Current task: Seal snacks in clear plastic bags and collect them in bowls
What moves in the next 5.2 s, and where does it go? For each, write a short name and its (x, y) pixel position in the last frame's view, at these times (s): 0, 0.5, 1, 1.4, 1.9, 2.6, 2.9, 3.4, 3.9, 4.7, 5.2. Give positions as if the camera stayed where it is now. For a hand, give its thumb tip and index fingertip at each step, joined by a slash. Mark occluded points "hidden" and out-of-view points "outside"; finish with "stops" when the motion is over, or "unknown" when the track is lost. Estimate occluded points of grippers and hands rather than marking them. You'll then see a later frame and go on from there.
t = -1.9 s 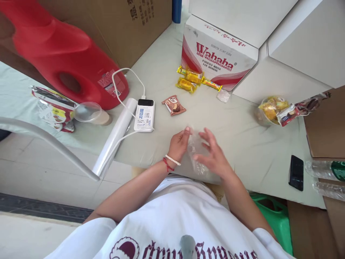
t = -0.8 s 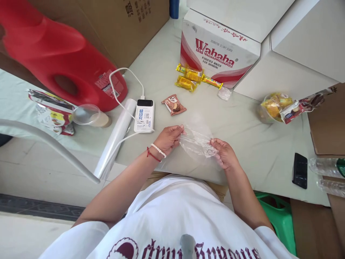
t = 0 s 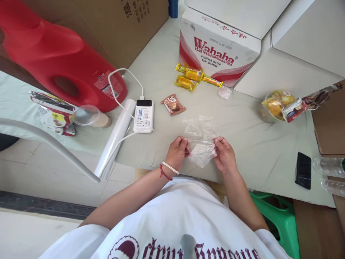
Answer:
clear plastic bag: (201, 142) (198, 137) (193, 141) (190, 148) (196, 150) (198, 150) (197, 146) (194, 147) (195, 140) (201, 142) (200, 146)
yellow wrapped snack cake: (185, 83) (185, 83) (185, 83) (185, 83) (185, 83) (185, 83) (185, 83) (185, 83) (185, 83) (185, 83) (191, 88)
left hand: (191, 137)/(188, 144) (192, 143)/(190, 150) (178, 141)/(176, 147) (166, 147)/(164, 153) (192, 151)/(196, 144) (191, 142)/(189, 129) (188, 141)/(186, 128) (187, 140)/(186, 127) (188, 132)/(184, 120) (189, 156)/(188, 138) (190, 161)/(189, 139)
right hand: (213, 138)/(215, 141) (201, 140)/(203, 141) (214, 140)/(215, 142) (217, 147)/(219, 151) (216, 150)/(214, 152) (217, 137)/(219, 134) (219, 134)/(218, 135) (203, 138)/(206, 122) (209, 145)/(210, 132) (232, 118)/(232, 115) (199, 92)/(197, 85)

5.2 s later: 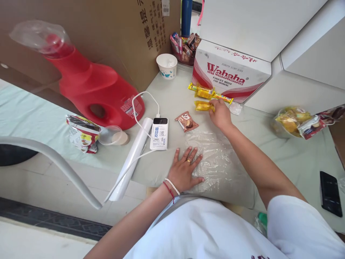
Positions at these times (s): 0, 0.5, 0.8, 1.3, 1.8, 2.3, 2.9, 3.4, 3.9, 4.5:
clear plastic bag: (215, 164) (212, 163) (209, 160) (211, 152) (209, 153) (213, 157) (221, 155) (221, 156) (221, 150) (301, 118)
yellow wrapped snack cake: (204, 106) (211, 157) (212, 157) (212, 157) (212, 157) (210, 157) (220, 156) (218, 156) (220, 150) (301, 118)
left hand: (205, 180)/(203, 156) (199, 176)/(196, 153) (185, 193)/(189, 182) (187, 147)/(184, 151) (191, 145)/(185, 142) (187, 154)/(187, 154) (213, 154)/(215, 156) (213, 155)/(209, 151) (222, 168)/(224, 153) (193, 173)/(195, 169)
right hand: (212, 110)/(210, 104) (219, 165)/(217, 155) (231, 192)/(227, 182) (235, 152)/(234, 154) (208, 135)/(206, 133) (217, 169)/(206, 162) (230, 152)/(229, 148) (233, 152)/(230, 152) (224, 162)/(222, 148) (320, 118)/(320, 117)

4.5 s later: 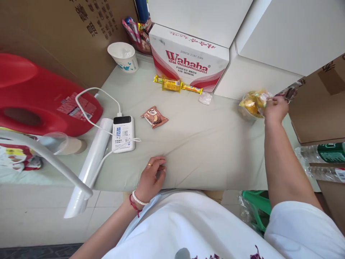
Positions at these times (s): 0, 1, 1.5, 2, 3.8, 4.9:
clear plastic bag: (262, 101) (264, 101) (264, 101) (264, 101) hidden (296, 105)
yellow wrapped snack cake: (262, 101) (264, 101) (264, 101) (264, 101) hidden (296, 105)
clear bowl of yellow snacks: (252, 106) (252, 106) (252, 106) (252, 106) hidden (278, 108)
left hand: (164, 170)/(167, 164) (163, 172)/(169, 170) (166, 169)/(170, 167) (166, 170)/(171, 168) (166, 173)/(171, 170) (155, 175)/(161, 172)

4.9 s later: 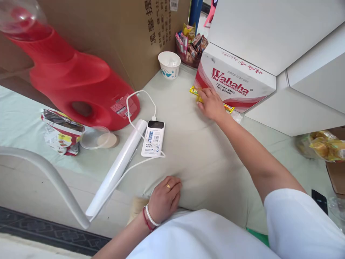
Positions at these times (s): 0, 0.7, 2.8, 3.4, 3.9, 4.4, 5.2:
white paper cup with blue pattern: (170, 65) (170, 66) (194, 170) (265, 173) outside outside outside
wad of clear plastic bags: (170, 61) (170, 61) hidden (245, 115) stops
pink translucent bowl: (190, 56) (190, 56) (190, 56) (190, 56) (190, 56) (190, 56) (183, 65)
pile of assorted wrapped snacks: (190, 45) (190, 45) (190, 45) (190, 45) (190, 45) (190, 45) (183, 56)
left hand: (178, 190)/(184, 189) (170, 187)/(177, 184) (192, 171)/(181, 155) (208, 183)/(203, 165) (180, 179)/(178, 171) (175, 179)/(177, 175) (164, 176)/(170, 174)
right hand: (199, 105)/(198, 93) (178, 81)/(171, 68) unknown

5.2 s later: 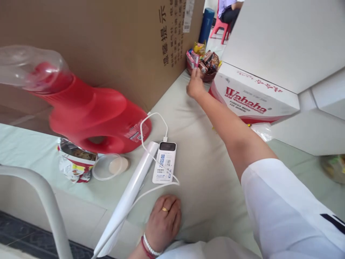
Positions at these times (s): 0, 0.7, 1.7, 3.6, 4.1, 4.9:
clear bowl of yellow snacks: (335, 168) (335, 168) outside (324, 163) stops
pink translucent bowl: (195, 81) (189, 89) (212, 132) stops
pile of assorted wrapped snacks: (195, 73) (188, 82) (211, 128) stops
clear plastic bag: (253, 154) (253, 154) (253, 154) (253, 154) (253, 154) (284, 155)

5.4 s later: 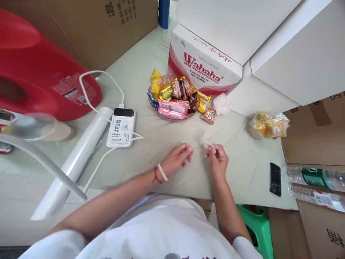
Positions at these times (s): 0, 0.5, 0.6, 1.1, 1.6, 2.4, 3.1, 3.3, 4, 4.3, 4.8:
pink translucent bowl: (174, 101) (174, 101) (174, 101) (174, 101) (174, 101) (173, 102) (205, 84) (260, 88) (242, 128) stops
pile of assorted wrapped snacks: (171, 96) (171, 96) (171, 96) (171, 96) (171, 96) (171, 97) (189, 97) (190, 101) stops
clear plastic bag: (209, 142) (203, 153) (204, 152) (204, 152) (204, 145) (202, 164) (203, 164) (207, 164) (207, 155) (203, 150) (193, 164)
left hand: (195, 150)/(192, 157) (204, 156)/(199, 156) (204, 155)/(200, 157) (200, 152)/(196, 152) (199, 156)/(197, 154) (195, 156)/(191, 155) (197, 153)/(192, 154) (197, 154)/(193, 154) (198, 145)/(193, 145) (196, 139)/(191, 140) (197, 143)/(191, 142)
right hand: (210, 147)/(209, 148) (206, 161)/(200, 157) (203, 159)/(198, 157) (211, 155)/(208, 156) (222, 161)/(223, 153) (180, 120)/(183, 122) (227, 105)/(224, 109) (265, 124)/(259, 128) (242, 148)/(246, 143) (213, 167)/(210, 161) (212, 154)/(211, 150)

